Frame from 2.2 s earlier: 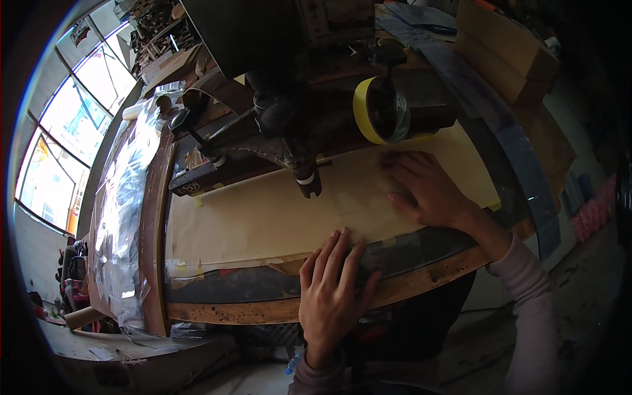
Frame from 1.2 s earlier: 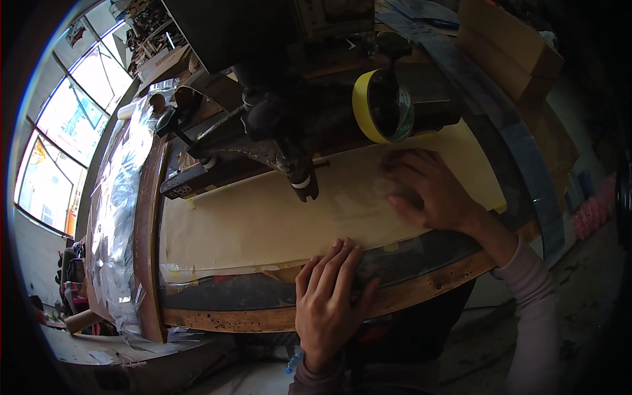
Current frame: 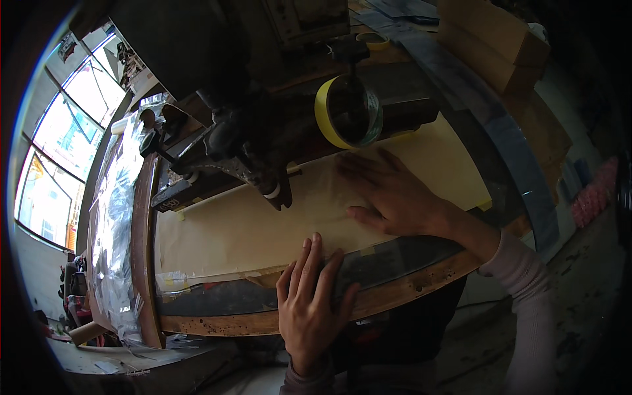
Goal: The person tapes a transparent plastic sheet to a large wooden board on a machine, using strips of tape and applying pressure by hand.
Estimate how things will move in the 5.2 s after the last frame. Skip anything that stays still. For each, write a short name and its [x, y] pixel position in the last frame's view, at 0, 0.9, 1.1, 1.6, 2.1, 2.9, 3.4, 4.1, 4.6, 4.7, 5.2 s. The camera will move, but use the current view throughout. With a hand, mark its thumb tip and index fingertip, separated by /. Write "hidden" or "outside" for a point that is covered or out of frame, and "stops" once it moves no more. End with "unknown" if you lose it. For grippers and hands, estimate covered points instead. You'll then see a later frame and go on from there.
transparent plastic sheet: [334, 209] [356, 186] [350, 186] [353, 189] [353, 193] [355, 185] [270, 302] hidden hidden hidden [351, 298]
left hand: [354, 286]/[336, 254] [365, 299]/[349, 259] [367, 301]/[353, 262] [368, 306]/[354, 264] [371, 307]/[357, 266] [368, 293]/[362, 261] [267, 324]/[259, 301] [224, 334]/[230, 326] [339, 346]/[334, 328] [333, 348]/[328, 329] [372, 328]/[341, 293]
right hand: [351, 213]/[344, 167] [370, 201]/[367, 172] [374, 202]/[371, 176] [381, 180]/[377, 179] [396, 167]/[392, 178] [385, 161]/[381, 173] outside/[322, 332] [536, 305]/[537, 302] [356, 322]/[365, 324] [352, 329]/[361, 328] [344, 301]/[343, 278]

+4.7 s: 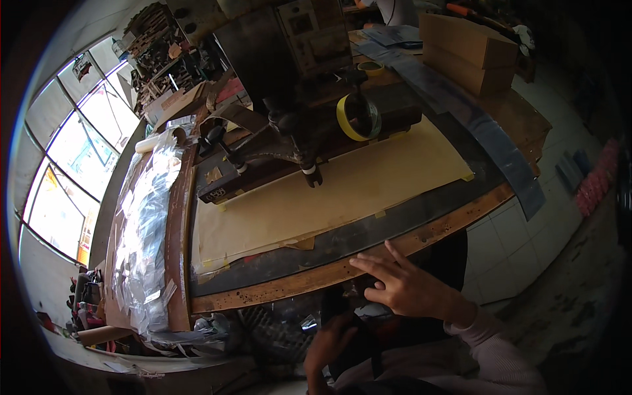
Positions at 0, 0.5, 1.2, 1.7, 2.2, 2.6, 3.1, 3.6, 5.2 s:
transparent plastic sheet: hidden [369, 261] [350, 216] [346, 206] [348, 202] [347, 201] [346, 199] stops
left hand: [356, 330]/[350, 313] [390, 293]/[360, 261] [351, 237]/[337, 217] [354, 238]/[342, 220] [355, 237]/[340, 217] stops
right hand: [372, 291]/[379, 290] [363, 260]/[361, 240] [356, 233]/[365, 184] [350, 229]/[358, 183] [347, 223]/[355, 178] [345, 222]/[355, 178] unknown

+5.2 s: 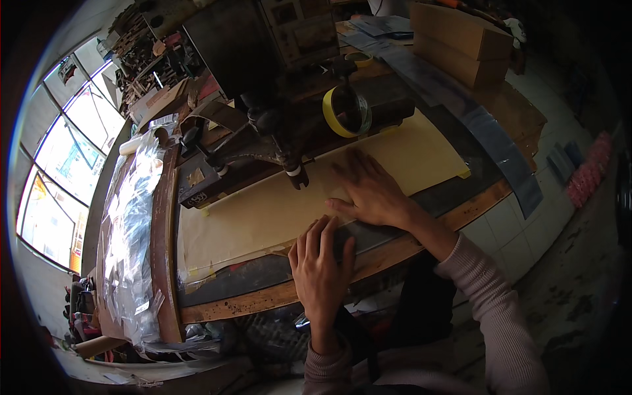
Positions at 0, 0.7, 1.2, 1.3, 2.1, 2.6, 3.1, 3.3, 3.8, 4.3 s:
transparent plastic sheet: [334, 196] [332, 193] [332, 196] [334, 196] [337, 201] [332, 193] [338, 198] [329, 185] [340, 198] [338, 211]
right hand: [329, 202]/[337, 163] [328, 194]/[342, 163] [332, 196]/[343, 167] [332, 195]/[343, 166] [339, 216]/[350, 181] [331, 190]/[341, 161] [348, 212]/[352, 179] [335, 189]/[342, 157] [346, 219]/[353, 185] [341, 233]/[350, 193]

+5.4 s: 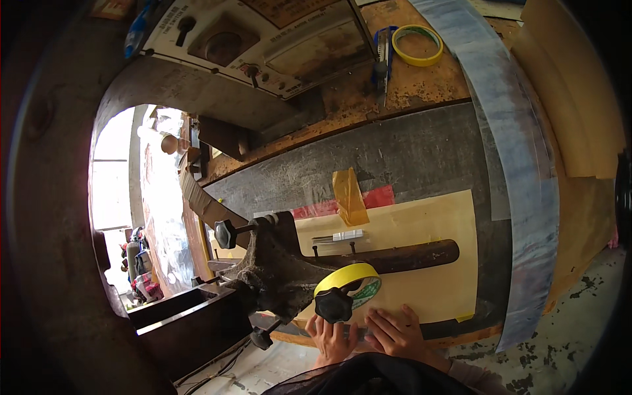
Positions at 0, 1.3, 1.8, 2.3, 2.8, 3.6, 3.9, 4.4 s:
transparent plastic sheet: [365, 314] [390, 318] [394, 317] [394, 315] [392, 314] hidden hidden hidden
left hand: [353, 327]/[342, 309] [382, 326]/[363, 310] [388, 332]/[370, 313] [380, 323]/[367, 311] [382, 321]/[363, 307] [384, 319]/[364, 305] [382, 313]/[364, 303] [384, 320]/[365, 304]
right hand: [367, 339]/[371, 320] [400, 340]/[400, 328] [402, 337]/[402, 330] [401, 339]/[401, 327] [405, 340]/[401, 330] [357, 239]/[342, 239] [351, 237]/[346, 239] [348, 240]/[330, 235]

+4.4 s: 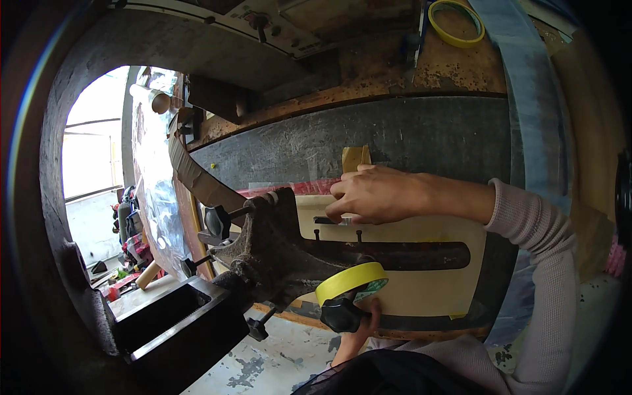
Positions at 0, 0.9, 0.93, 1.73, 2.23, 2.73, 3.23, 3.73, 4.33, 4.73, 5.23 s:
right hand: [352, 221]/[334, 213] [347, 211]/[335, 199] [347, 211]/[335, 199] [350, 213]/[335, 199] [350, 214]/[336, 199] [350, 215]/[336, 199] [350, 216]/[335, 200] [348, 214]/[331, 196] [355, 226]/[338, 205] [358, 226]/[340, 209] [355, 224]/[346, 210]

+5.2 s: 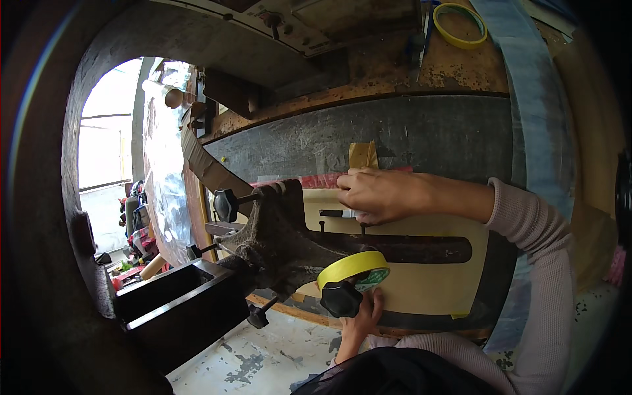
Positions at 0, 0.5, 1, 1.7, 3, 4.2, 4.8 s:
right hand: [360, 219]/[351, 206] [361, 221]/[351, 207] [360, 214]/[355, 204] [360, 221]/[352, 203] [354, 214]/[351, 204] [359, 219]/[339, 212] [365, 220]/[335, 213]

